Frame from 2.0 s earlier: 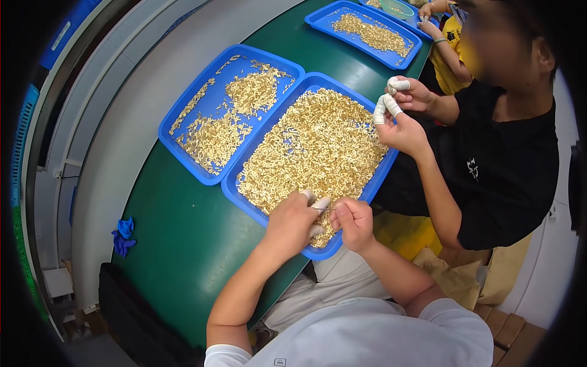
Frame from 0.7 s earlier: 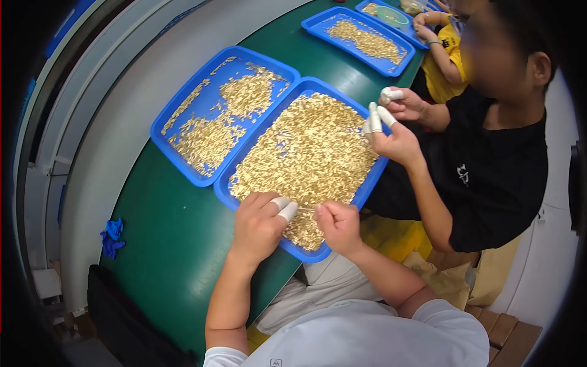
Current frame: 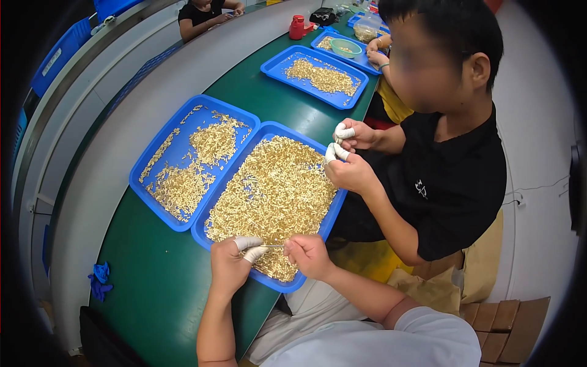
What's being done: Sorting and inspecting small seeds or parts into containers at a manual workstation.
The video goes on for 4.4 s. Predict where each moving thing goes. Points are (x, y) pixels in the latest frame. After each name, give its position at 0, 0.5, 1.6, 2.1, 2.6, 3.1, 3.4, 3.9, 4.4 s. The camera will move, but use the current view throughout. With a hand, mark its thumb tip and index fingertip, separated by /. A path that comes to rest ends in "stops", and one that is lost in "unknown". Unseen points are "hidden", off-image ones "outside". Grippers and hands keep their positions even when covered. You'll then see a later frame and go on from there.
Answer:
thin metal pin tool: (276, 246) (278, 249) (281, 248) (279, 249) (287, 241) (286, 239) (288, 243) (287, 245) (284, 248)
left hand: (263, 248)/(260, 241) (266, 250)/(261, 246) (271, 249)/(269, 244) (275, 249)/(271, 245) (264, 236)/(257, 222) (266, 238)/(263, 233) (275, 246)/(272, 241) (274, 245)/(271, 240) (285, 255)/(277, 239)
right hand: (286, 241)/(287, 253) (286, 242)/(286, 255) (290, 240)/(290, 253) (286, 242)/(286, 254) (298, 235)/(293, 250) (298, 233)/(294, 248) (297, 234)/(295, 250) (292, 238)/(293, 251) (289, 241)/(289, 254)

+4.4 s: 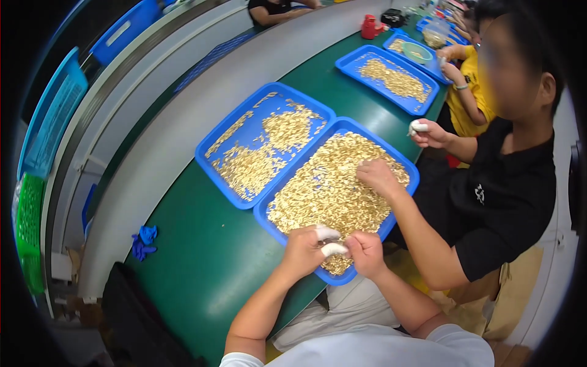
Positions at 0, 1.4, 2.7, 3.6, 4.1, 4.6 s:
left hand: (343, 248)/(338, 231) (331, 236)/(329, 231) (337, 242)/(336, 236) (335, 242)/(333, 237) (335, 243)/(335, 237) (304, 208)/(300, 201)

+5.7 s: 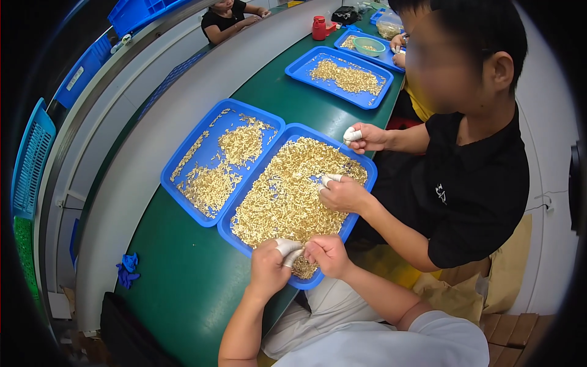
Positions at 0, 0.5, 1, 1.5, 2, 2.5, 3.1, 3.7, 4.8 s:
left hand: (298, 250)/(298, 245) (229, 194)/(221, 185) (288, 249)/(282, 239) (288, 236)/(288, 229) (291, 242)/(292, 236) (299, 245)/(296, 230) (292, 242)/(291, 236) (295, 244)/(294, 239) (303, 245)/(298, 237)
right hand: (308, 242)/(308, 254) (311, 240)/(309, 252) (309, 241)/(308, 252) (316, 235)/(313, 249) stops

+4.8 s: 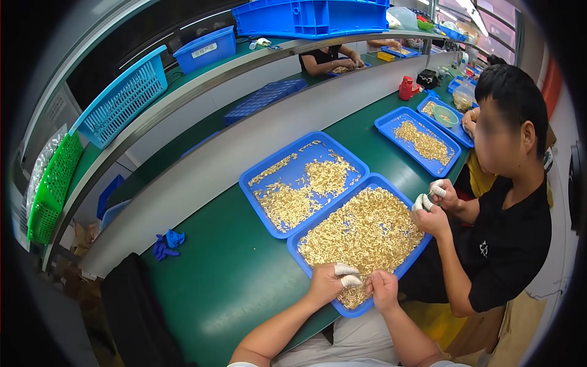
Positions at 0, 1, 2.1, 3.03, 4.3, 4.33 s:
left hand: (359, 277)/(357, 270) (352, 280)/(353, 272) (353, 276)/(352, 270) (342, 257)/(341, 253) (318, 218)/(320, 207) (317, 213)/(318, 203)

